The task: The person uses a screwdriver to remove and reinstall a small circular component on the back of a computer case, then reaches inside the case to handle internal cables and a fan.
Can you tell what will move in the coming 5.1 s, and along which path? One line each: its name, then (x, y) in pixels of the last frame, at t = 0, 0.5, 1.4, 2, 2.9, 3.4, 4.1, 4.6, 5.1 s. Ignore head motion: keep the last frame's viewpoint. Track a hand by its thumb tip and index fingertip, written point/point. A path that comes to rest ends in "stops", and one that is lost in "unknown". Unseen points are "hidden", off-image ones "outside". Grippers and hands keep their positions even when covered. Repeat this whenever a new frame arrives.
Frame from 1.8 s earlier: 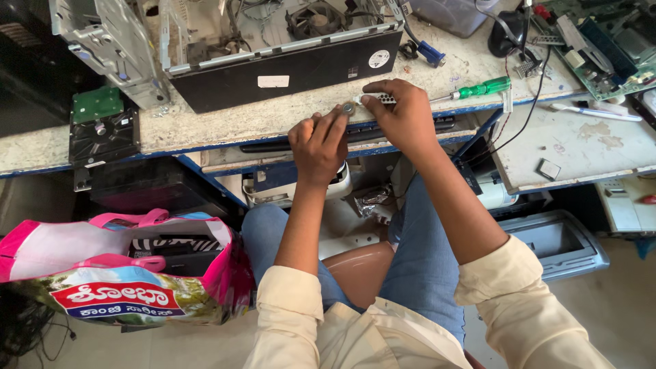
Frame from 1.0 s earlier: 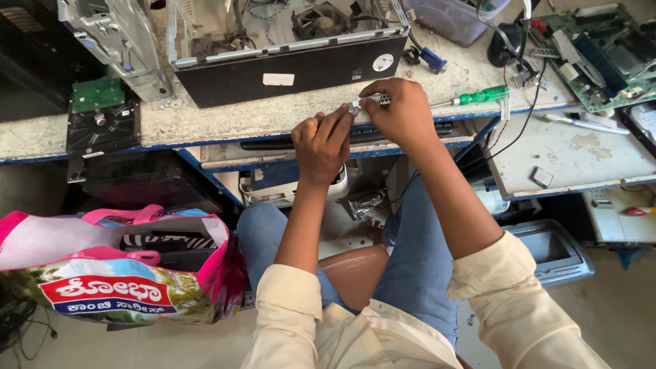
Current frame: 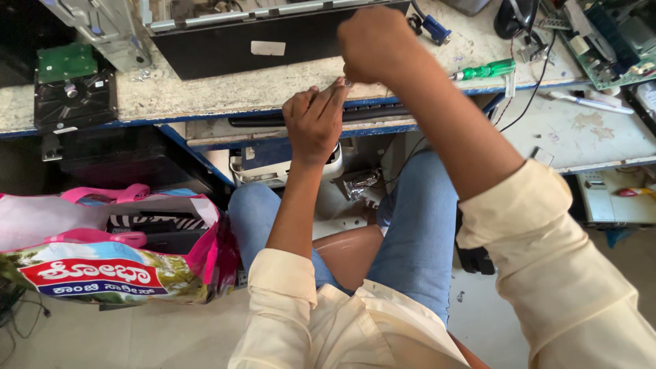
small perforated metal bracket: hidden hidden hidden hidden (369, 59) (366, 41) (467, 51) (458, 48) (458, 48)
green-handled screwdriver: (474, 73) (474, 73) (474, 73) (474, 73) (474, 73) (474, 73) (474, 73) (468, 75) (490, 43)
left hand: (338, 91)/(345, 83) (338, 90)/(345, 82) (337, 100)/(345, 88) stops
right hand: (353, 69)/(360, 55) (352, 67)/(354, 54) (350, 82)/(354, 83) (357, 67)/(359, 49) (356, 62)/(368, 60) (374, 49)/(365, 40) (484, 62)/(475, 51) (472, 97)/(479, 65) (491, 59)/(499, 47)

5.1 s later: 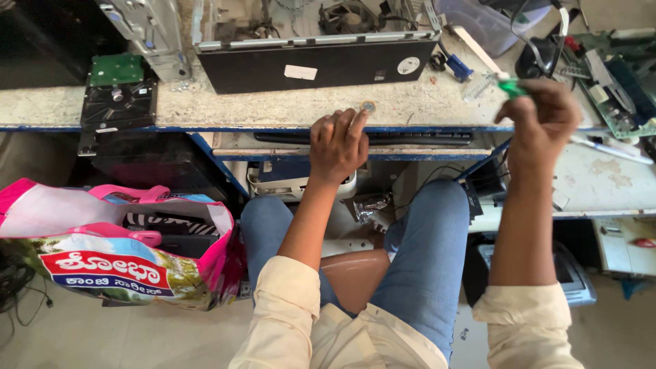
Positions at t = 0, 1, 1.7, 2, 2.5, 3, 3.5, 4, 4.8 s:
silver coin cell battery: (368, 107) (365, 106) (358, 87) (351, 86) (364, 103) (359, 97) (357, 92) (354, 90) (353, 87)
green-handled screwdriver: (507, 85) (433, 81) (430, 78) (425, 71) (435, 73) (430, 73) (424, 74) (422, 76) (420, 92)
left hand: (358, 128)/(363, 111) (374, 115)/(365, 104) (369, 94)/(366, 83) (362, 91)/(361, 79) (370, 112)/(373, 100) (367, 103)/(368, 100) (365, 98)/(365, 92) (365, 96)/(365, 88) (359, 93)/(362, 83)
right hand: (508, 100)/(516, 91) (447, 67)/(459, 59) (440, 82)/(459, 69) (448, 72)/(460, 56) (473, 55)/(472, 57) (481, 51)/(473, 56) (468, 62)/(464, 57) (460, 61)/(455, 65) (430, 93)/(445, 68)

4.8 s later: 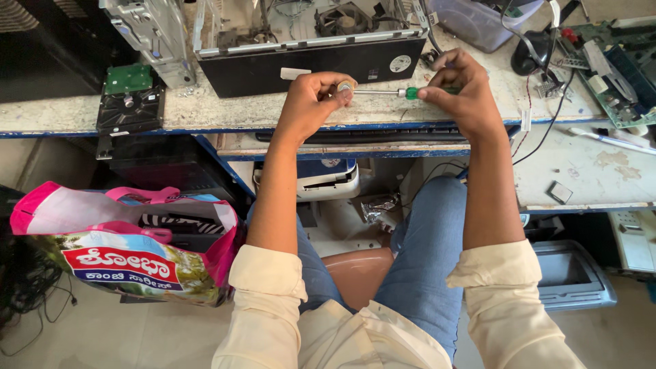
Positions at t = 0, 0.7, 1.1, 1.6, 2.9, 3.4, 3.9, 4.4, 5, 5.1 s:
silver coin cell battery: (344, 89) (341, 83) (340, 86) (330, 83) (336, 83) (338, 90) (339, 84) (345, 93) (336, 81) (337, 80)
green-handled screwdriver: (412, 93) (409, 96) (408, 85) (393, 103) (402, 95) (402, 84) (406, 83) (413, 91) (461, 52) (471, 47)
left hand: (351, 95)/(353, 85) (345, 85)/(348, 83) (341, 85)/(347, 87) (334, 76)/(338, 75) (341, 81)/(346, 78) (340, 84)/(345, 85) (342, 90)/(348, 78) (351, 98)/(354, 92) (342, 81)/(347, 75) (343, 80)/(346, 73)
right hand: (419, 93)/(433, 68) (429, 74)/(422, 89) (422, 94)/(441, 72) (407, 103)/(407, 93) (421, 85)/(424, 73) (436, 70)/(426, 77) (419, 95)/(428, 73) (425, 89)/(428, 84) (483, 57)/(484, 56) (476, 60)/(480, 51)

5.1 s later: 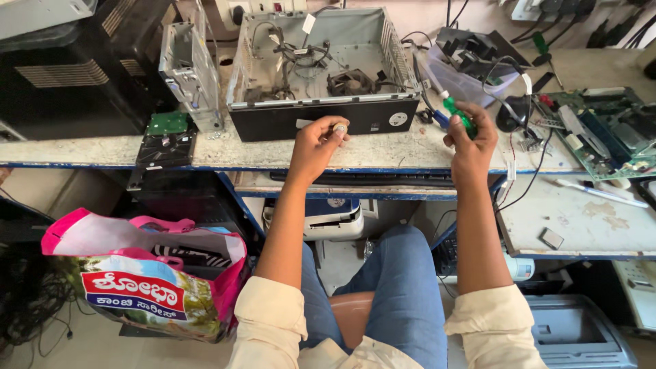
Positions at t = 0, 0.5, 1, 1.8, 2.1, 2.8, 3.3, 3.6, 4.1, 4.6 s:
silver coin cell battery: (339, 129) (341, 132) (365, 147) (303, 155) (278, 158) (223, 143) (217, 139) stops
green-handled screwdriver: (450, 106) (436, 121) (436, 126) (433, 133) (433, 132) (434, 134) (431, 134) (433, 135) (438, 133) hidden
open computer case: (322, 75) (322, 75) (322, 75) (322, 75) (322, 75) (322, 75) (322, 75) (324, 74) (328, 91) (338, 117)
left hand: (344, 130)/(347, 124) (347, 133)/(350, 127) (361, 153)/(362, 145) (357, 161)/(352, 161) (287, 150)/(284, 145) (234, 153)/(224, 138) (281, 125)/(259, 96) (353, 116)/(328, 91) (364, 139)/(337, 126) (385, 167)/(361, 154)
right hand: (455, 115)/(458, 108) (432, 124)/(440, 119) (429, 129)/(436, 121) (419, 130)/(428, 128) (420, 128)/(427, 127) (419, 128)/(426, 127) (419, 132)/(425, 131) (425, 135)/(426, 130) (438, 132)/(436, 124) (473, 126)/(465, 116)

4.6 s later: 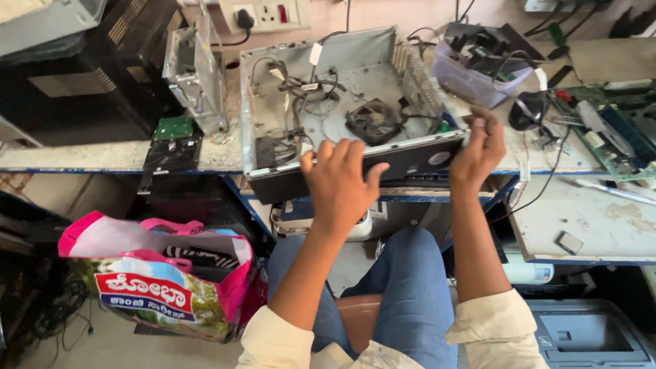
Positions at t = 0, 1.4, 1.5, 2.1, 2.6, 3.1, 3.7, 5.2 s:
open computer case: (343, 113) (358, 117) stops
bundle of black internal cables: (309, 90) (309, 90) (309, 90) (290, 95) (274, 70) (293, 78) (298, 72) (300, 90)
left hand: (385, 163)/(361, 150) (300, 123)/(296, 103) (299, 127)/(296, 107) (296, 140)/(285, 118) (276, 70)/(263, 51) (294, 83)/(287, 72) (299, 74)/(291, 60) (282, 62)/(282, 71)
right hand: (481, 120)/(472, 111) (342, 114)/(349, 103) (340, 115)/(347, 102) (297, 110)/(290, 92) (295, 101)/(280, 75) (302, 82)/(300, 69) (295, 63)/(292, 50) (326, 126)/(325, 106)

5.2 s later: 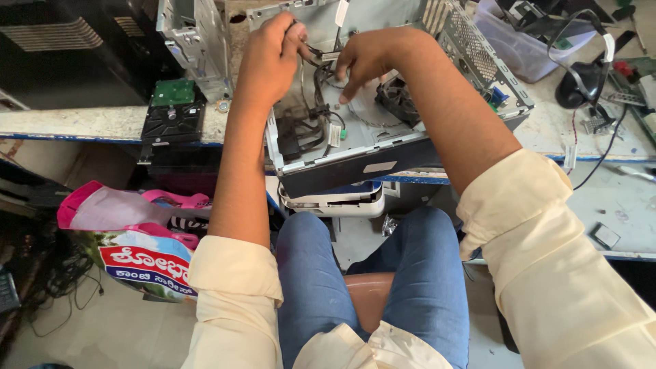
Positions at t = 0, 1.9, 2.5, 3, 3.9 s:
bundle of black internal cables: (320, 59) (324, 54) (317, 43) (320, 48) (318, 50)
left hand: (300, 24)/(300, 35) (321, 55)/(314, 43) (317, 47)/(311, 48) stops

